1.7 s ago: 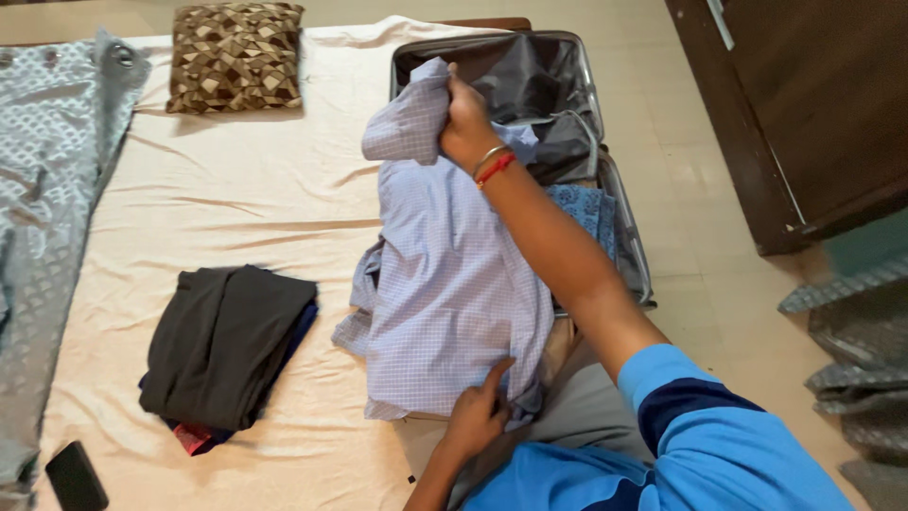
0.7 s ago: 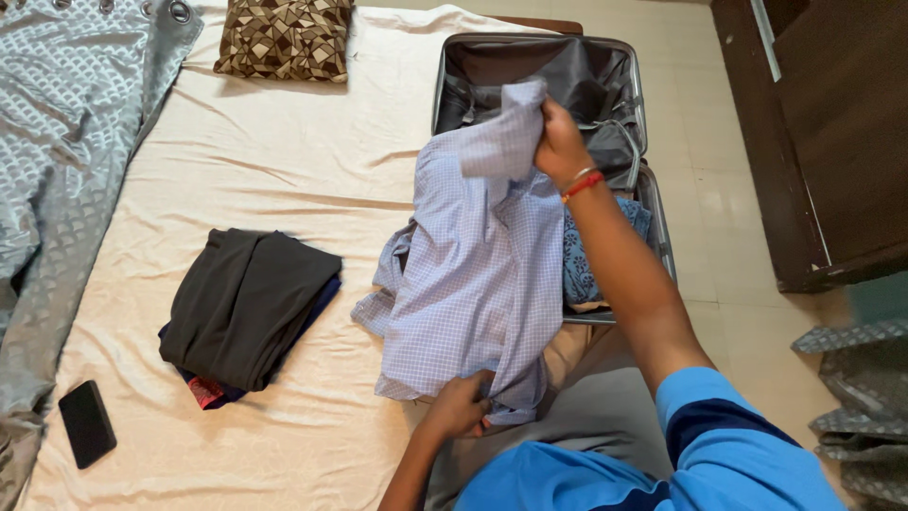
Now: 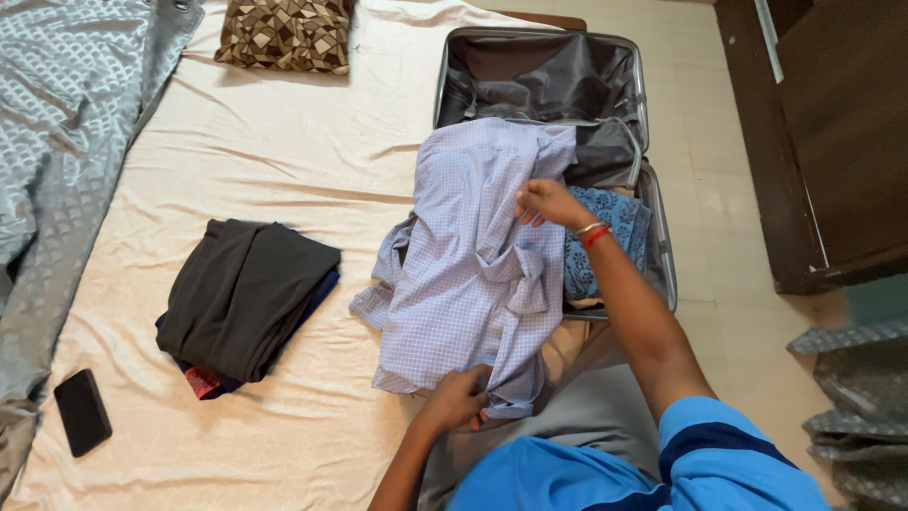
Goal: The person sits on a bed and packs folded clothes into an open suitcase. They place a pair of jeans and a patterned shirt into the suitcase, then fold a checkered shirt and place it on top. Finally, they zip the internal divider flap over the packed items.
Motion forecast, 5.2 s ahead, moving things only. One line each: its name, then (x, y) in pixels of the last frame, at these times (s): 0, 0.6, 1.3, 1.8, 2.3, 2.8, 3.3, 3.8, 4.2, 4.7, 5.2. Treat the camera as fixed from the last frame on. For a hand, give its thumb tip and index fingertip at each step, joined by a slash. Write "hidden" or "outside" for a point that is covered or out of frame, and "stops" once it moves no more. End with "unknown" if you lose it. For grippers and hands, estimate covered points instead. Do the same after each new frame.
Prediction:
left hand: (485, 397)/(494, 376) (407, 325)/(412, 315) (386, 311)/(349, 303) (346, 290)/(349, 293) (407, 258)/(405, 265) (408, 320)/(380, 307) (390, 340)/(382, 347) (387, 346)/(381, 347) (388, 345)/(381, 345) (388, 355)/(382, 351) (417, 375)/(416, 361)
right hand: (518, 194)/(519, 206) (495, 258)/(498, 259) (500, 255)/(499, 258) (509, 242)/(506, 242) (448, 253)/(438, 230) (437, 244)/(418, 229) (393, 87)/(391, 78) (500, 203)/(494, 166) (386, 255)/(391, 251) (526, 27)/(508, 27) (681, 42)/(664, 37)

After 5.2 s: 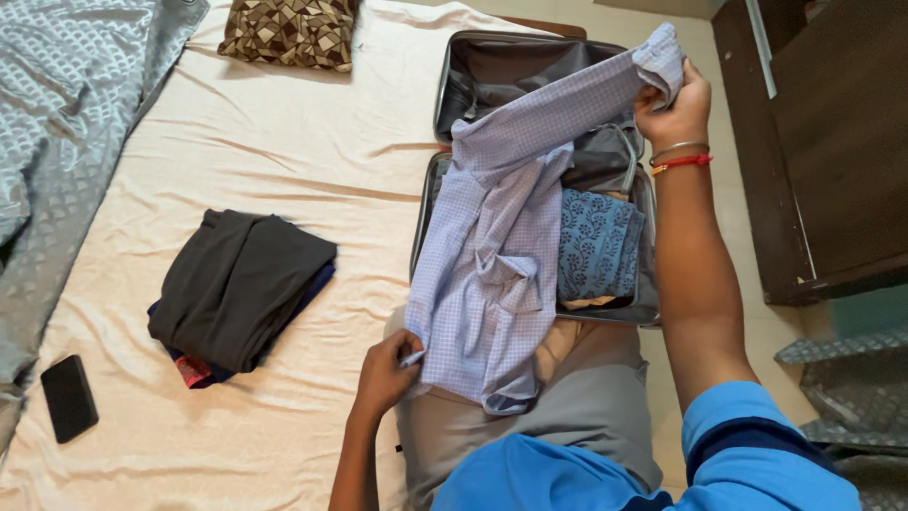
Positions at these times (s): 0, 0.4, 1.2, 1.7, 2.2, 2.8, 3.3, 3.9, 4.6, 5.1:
lavender checkered shirt: (490, 263) (494, 262) (494, 266) (500, 254) (499, 259) (498, 259) (503, 214) (505, 208) stops
left hand: (415, 362)/(415, 349) (443, 383)/(463, 354) (450, 343)/(449, 329) (479, 361)/(478, 325) (421, 336)/(448, 314) (438, 332)/(469, 314) (456, 258)/(461, 257) (472, 263)/(460, 234) (478, 233)/(473, 227) (476, 241)/(456, 202)
right hand: (688, 55)/(671, 49) (715, 57)/(699, 55) (507, 334)/(497, 325) (542, 313)/(544, 294) (541, 348)/(509, 324) (513, 334)/(499, 324) (538, 261)/(527, 254) (541, 253)/(534, 240) (533, 271)/(530, 255) (546, 242)/(549, 226)

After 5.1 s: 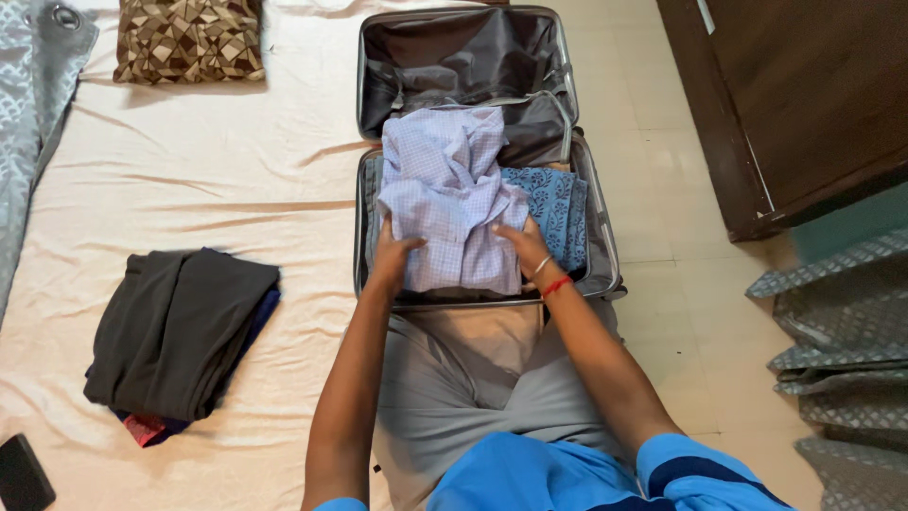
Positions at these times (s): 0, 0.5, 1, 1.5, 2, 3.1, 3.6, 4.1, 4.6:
lavender checkered shirt: (448, 202) (453, 201) (442, 200) (450, 200) (450, 199) (464, 266) (456, 243) stops
left hand: (422, 243)/(394, 206) (416, 232)/(404, 206) (404, 255)/(373, 241) (422, 267)/(388, 239) (434, 283)/(437, 239) (453, 304)/(443, 295) (444, 239)/(433, 211) (467, 284)/(451, 233) (470, 276)/(482, 248)
right hand: (495, 230)/(496, 213) (494, 206)/(491, 189) (486, 234)/(518, 202) (482, 291)/(509, 235) (482, 282)/(469, 247) (516, 297)/(494, 289) (476, 224)/(469, 195) (476, 248)/(479, 212) (519, 236)/(525, 216)

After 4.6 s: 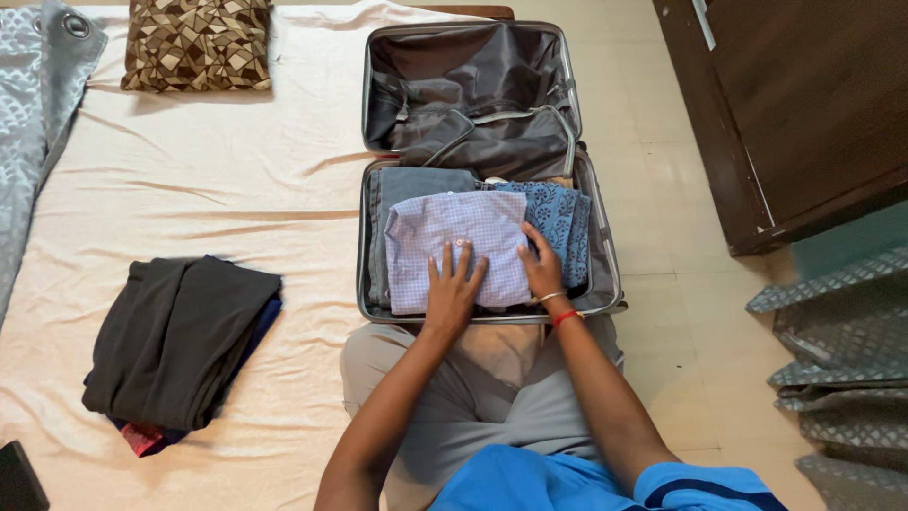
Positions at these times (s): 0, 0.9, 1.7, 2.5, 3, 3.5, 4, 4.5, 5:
lavender checkered shirt: (457, 247) (487, 211) (453, 243) (537, 231) (532, 230) (530, 229) (530, 230) (537, 219) (540, 217)
left hand: (470, 286)/(483, 258) (432, 220)/(437, 209) (427, 254)/(412, 235) (509, 257)/(488, 221) (532, 263)/(515, 218) (529, 263)/(513, 219) (517, 282)/(503, 243) (490, 304)/(479, 268) (342, 309)/(329, 292)
right hand: (520, 247)/(525, 227) (553, 236)/(544, 226) (495, 244)/(497, 230) (580, 232)/(600, 203) (534, 232)/(550, 195) (531, 234)/(547, 199) (533, 234)/(546, 201) (522, 233)/(532, 203) (412, 286)/(400, 258)

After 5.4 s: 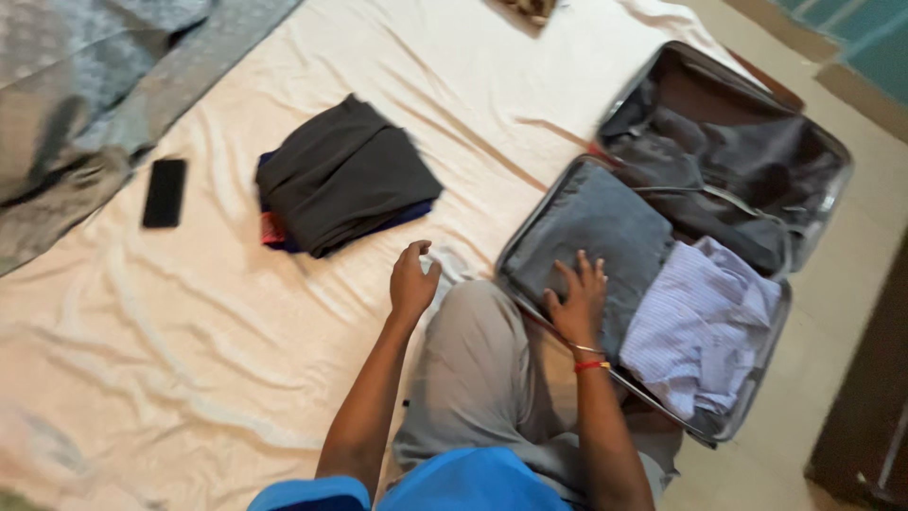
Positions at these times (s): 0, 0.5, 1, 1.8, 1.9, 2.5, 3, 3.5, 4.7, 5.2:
gray suitcase divider flap: (705, 206) (705, 206) (705, 206) (692, 203) (692, 197) (655, 209) (636, 219) (633, 223) (638, 278) (635, 284)
left hand: (438, 262)/(429, 243) (573, 268)/(573, 239) (579, 266)/(565, 215) (575, 270)/(565, 218) (574, 269)/(565, 218) (571, 262)/(560, 214) (573, 209)/(558, 205) (554, 202)/(552, 211) (568, 239)/(545, 237) (564, 244)/(542, 242)
right hand: (546, 292)/(557, 262) (557, 293)/(566, 266) (623, 231)/(639, 211) (627, 158)/(629, 134) (619, 152)/(617, 122) (580, 257)/(577, 216) (558, 276)/(569, 230) (622, 242)/(654, 198) (709, 364)/(720, 362) (688, 401)/(697, 402)

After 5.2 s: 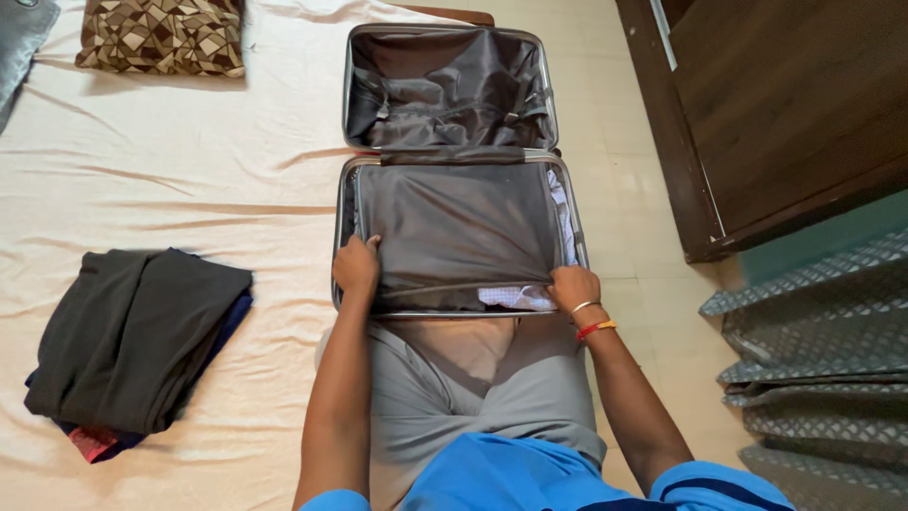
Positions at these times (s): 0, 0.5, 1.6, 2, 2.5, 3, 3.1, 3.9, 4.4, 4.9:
gray suitcase divider flap: (457, 227) (458, 233) (461, 225) (461, 227) (461, 227) (461, 227) (459, 226) (469, 223) (483, 205) (477, 212)
left hand: (377, 235)/(361, 246) (377, 255)/(364, 265) (377, 261)/(362, 256) (377, 262)/(362, 256) (378, 261)/(363, 255) (379, 262)/(364, 258) (379, 262)/(363, 258) (377, 253)/(379, 250) (390, 200)/(353, 179) (403, 219)/(394, 207)
right hand: (549, 287)/(556, 283) (543, 293)/(552, 289) (537, 286)/(546, 280) (537, 287)/(544, 280) (535, 286)/(545, 280) (535, 286)/(545, 279) (534, 285)/(545, 280) (399, 259)/(387, 228) (427, 167)/(425, 162) (399, 208)/(399, 210)

